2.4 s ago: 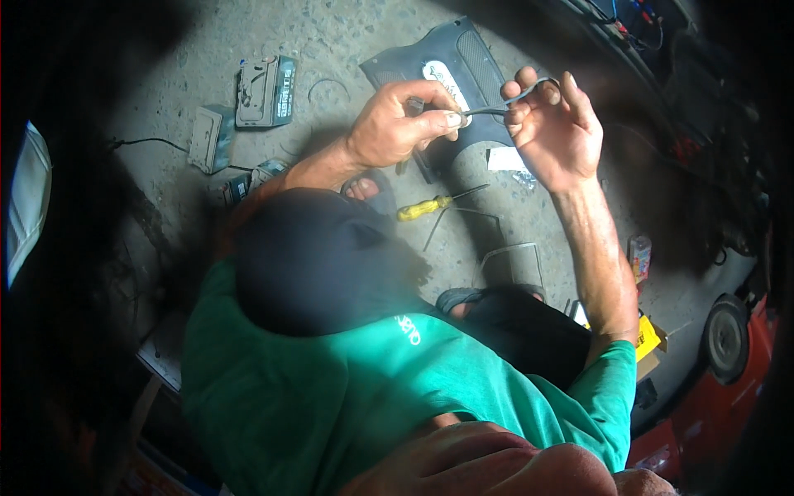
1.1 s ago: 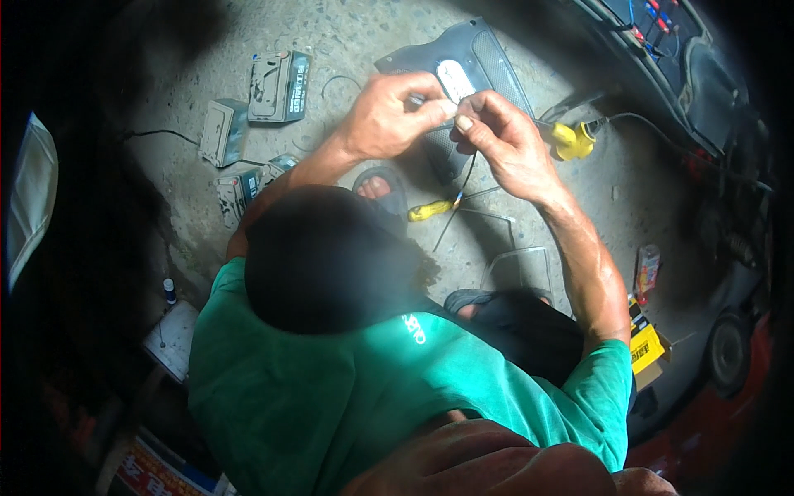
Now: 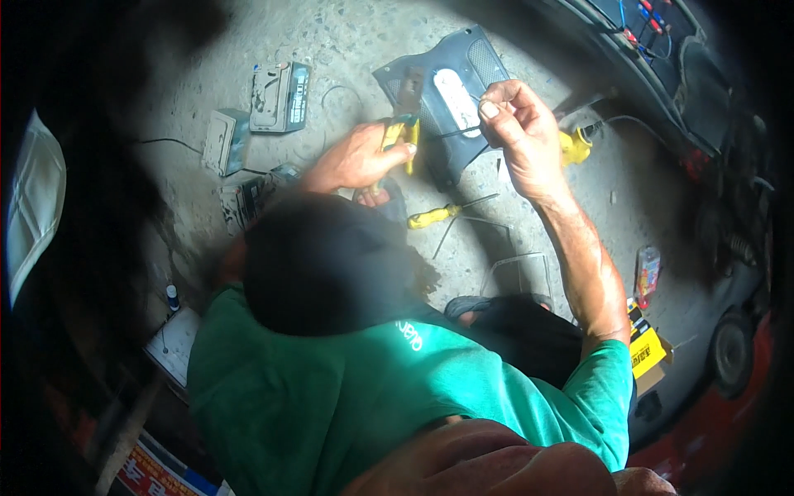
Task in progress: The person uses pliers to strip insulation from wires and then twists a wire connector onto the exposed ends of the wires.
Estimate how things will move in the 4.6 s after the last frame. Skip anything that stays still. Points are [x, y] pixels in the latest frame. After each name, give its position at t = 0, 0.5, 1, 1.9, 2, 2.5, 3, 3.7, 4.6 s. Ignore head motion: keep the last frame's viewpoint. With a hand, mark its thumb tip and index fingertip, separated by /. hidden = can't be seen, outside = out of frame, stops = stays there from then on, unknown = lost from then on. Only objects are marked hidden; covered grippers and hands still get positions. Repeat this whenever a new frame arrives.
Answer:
yellow-green handled pliers: [407, 114] [442, 129] [439, 121] [439, 120] [439, 121] [436, 121] [416, 143] [436, 237] [368, 175]
short dark insulated wire: [457, 133] [461, 131] [451, 132] [444, 132] [445, 131] [449, 136] [464, 131] hidden [550, 183]
left hand: [406, 153]/[408, 144] [436, 174]/[448, 152] [438, 158]/[440, 131] [430, 153]/[429, 134] [430, 155]/[424, 133] [435, 154]/[428, 117] [435, 119]/[448, 109] [423, 274]/[448, 256] [391, 160]/[397, 161]
right hand: [483, 109]/[484, 104] [468, 116]/[474, 107] [460, 115]/[468, 111] [460, 116]/[473, 121] [462, 117]/[475, 117] [463, 117]/[476, 118] [476, 143]/[474, 154] [528, 228]/[531, 277] [615, 125]/[605, 167]

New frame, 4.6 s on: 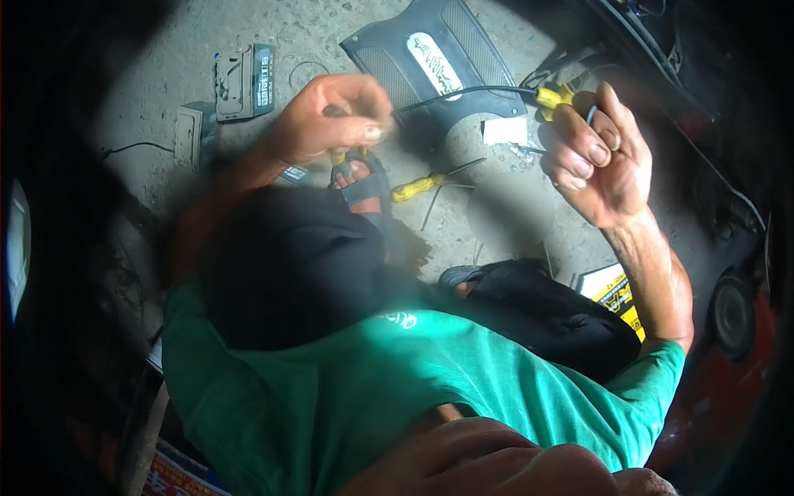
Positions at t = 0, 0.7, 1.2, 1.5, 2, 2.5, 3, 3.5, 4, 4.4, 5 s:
yellow-green handled pliers: [340, 154] [296, 151] [266, 124] [277, 128] [303, 139] [345, 158] [346, 143] [354, 121] [363, 86] [390, 88] [400, 82]
short dark insulated wire: [546, 150] [459, 137] [448, 151] stops
short blue insulated wire: [306, 63] [306, 63] hidden hidden hidden [410, 71] [433, 139] [393, 171] [422, 84] [418, 72] [425, 107]
left hand: [363, 135]/[370, 135] [357, 91]/[352, 93] [316, 74]/[317, 65] [314, 71]/[315, 61] [311, 74]/[303, 69] [405, 103]/[406, 82] [394, 82]/[395, 84] [340, 15]/[378, 25] [379, 86]/[380, 100] [400, 109]/[413, 106] [389, 103]/[396, 70]
right hand: [613, 85]/[604, 131] [486, 122]/[470, 137] [473, 154]/[477, 142] [424, 131]/[428, 119] [415, 120]/[414, 112] [414, 78]/[406, 74] [415, 98]/[411, 103] [372, 154]/[370, 163] [426, 82]/[419, 88] [422, 77]/[419, 83] [422, 78]/[425, 80]

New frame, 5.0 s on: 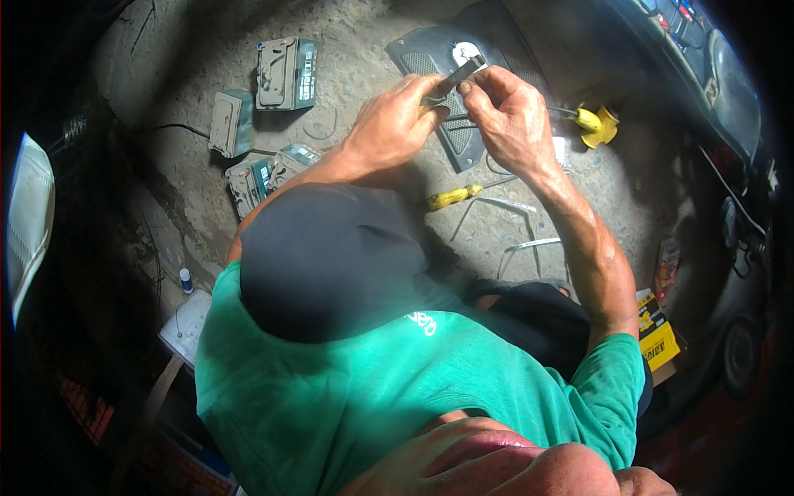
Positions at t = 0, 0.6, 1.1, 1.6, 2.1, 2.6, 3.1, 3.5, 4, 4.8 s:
yellow-green handled pliers: [444, 89] [444, 89] [444, 91] [444, 89] [442, 92] [443, 136] [393, 174] hidden hidden [468, 177]
short blue insulated wire: [469, 118] [471, 142] [471, 153] [469, 127] [465, 115] [467, 135] hidden hidden hidden [587, 145]
left hand: [432, 110]/[441, 77] [427, 107]/[434, 72] [431, 110]/[430, 90] [434, 111]/[432, 85] [450, 104]/[436, 98] [445, 99]/[476, 111] [447, 112]/[466, 114] [472, 194]/[485, 172] [427, 166]/[420, 164] [563, 144]/[571, 135]
right hand: [467, 88]/[469, 90] [468, 88]/[458, 96] [462, 93]/[454, 102] [466, 90]/[463, 96] [466, 98]/[475, 106] [459, 151]/[480, 145] [477, 162]/[459, 188] [500, 187]/[499, 214] [608, 178]/[584, 202] [683, 106]/[672, 175]

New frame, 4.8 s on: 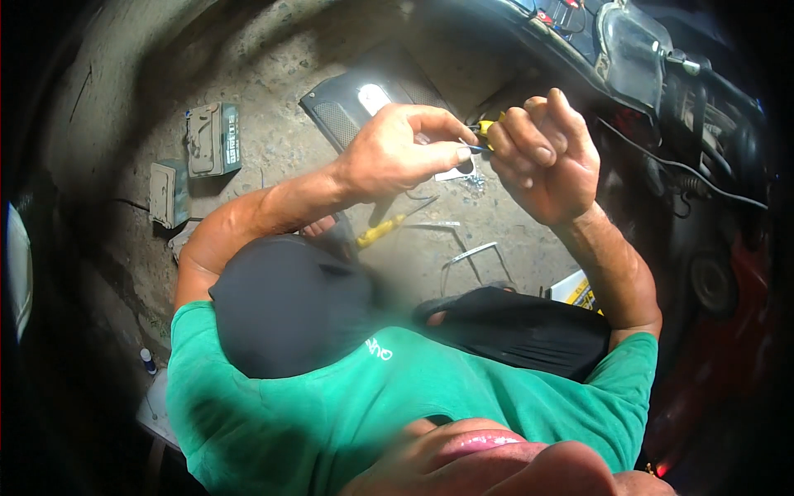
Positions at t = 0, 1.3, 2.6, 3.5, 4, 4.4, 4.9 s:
yellow-green handled pliers: [385, 205] hidden [327, 193] [399, 186] [409, 189] [406, 187] [434, 198]
short blue insulated wire: [481, 149] hidden [460, 177] [448, 185] [445, 178] [440, 176] [429, 193]
left hand: [461, 155]/[468, 145] [440, 158]/[459, 153] [377, 116]/[386, 118] [401, 206]/[408, 202] [406, 212]/[414, 201] [407, 209]/[409, 192] [447, 217]/[444, 199]
right hand: [560, 88]/[563, 149] [535, 108]/[534, 171] [452, 264]/[468, 246] [447, 263]/[455, 244] [438, 253]/[449, 236] [433, 251]/[444, 233] [430, 288]/[445, 269]

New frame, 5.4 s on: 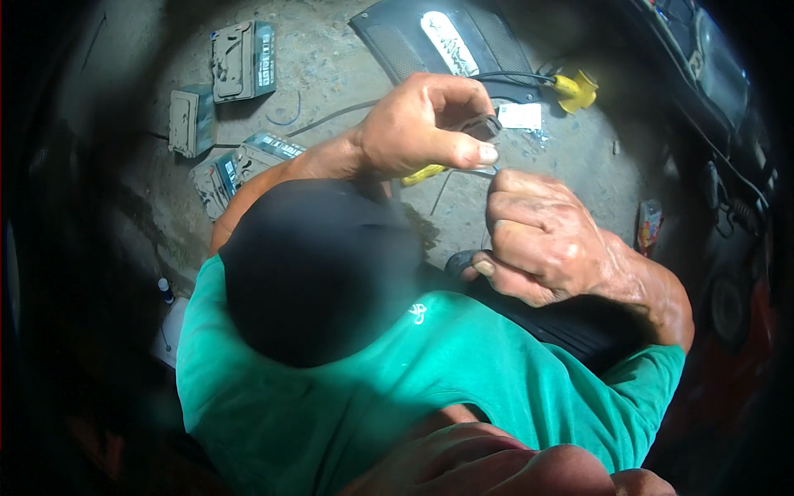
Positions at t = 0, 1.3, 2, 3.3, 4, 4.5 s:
yellow-green handled pliers: [478, 129] [395, 153] [410, 163] [456, 94] [445, 88] hidden
short blue insulated wire: [494, 171] [607, 152] [555, 143] [506, 196] [512, 197] [507, 188]
left hand: [480, 160]/[492, 134] [386, 72]/[399, 91] [514, 125]/[514, 132] [491, 102]/[502, 96] [482, 106]/[492, 100] [478, 94]/[488, 88]
right hand: [480, 263]/[518, 256] [710, 182]/[681, 198] [639, 105]/[603, 136] [496, 122]/[492, 133] [494, 116]/[475, 130] [493, 112]/[478, 119]

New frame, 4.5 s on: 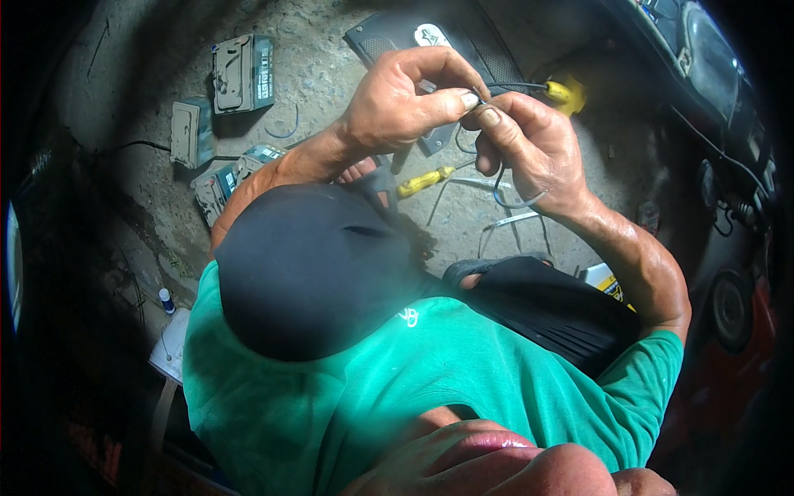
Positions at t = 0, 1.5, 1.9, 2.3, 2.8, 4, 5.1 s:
yellow-green handled pliers: hidden hidden [408, 152] [359, 120] hidden [420, 76] [423, 65]
short blue insulated wire: [498, 192] [498, 99] [463, 81] [437, 93] [448, 78] [454, 94] [442, 112]
left hand: [466, 101]/[476, 95] [459, 91]/[465, 86] [457, 64]/[460, 79] [402, 49]/[398, 43] [354, 79]/[349, 57] [415, 99]/[421, 83] [426, 83]/[421, 45]
right hand: [481, 118]/[467, 126] [509, 77]/[503, 86] [458, 96]/[461, 59] [436, 74]/[444, 79] [461, 51]/[457, 48] [464, 67]/[458, 60] [454, 52]/[451, 61]

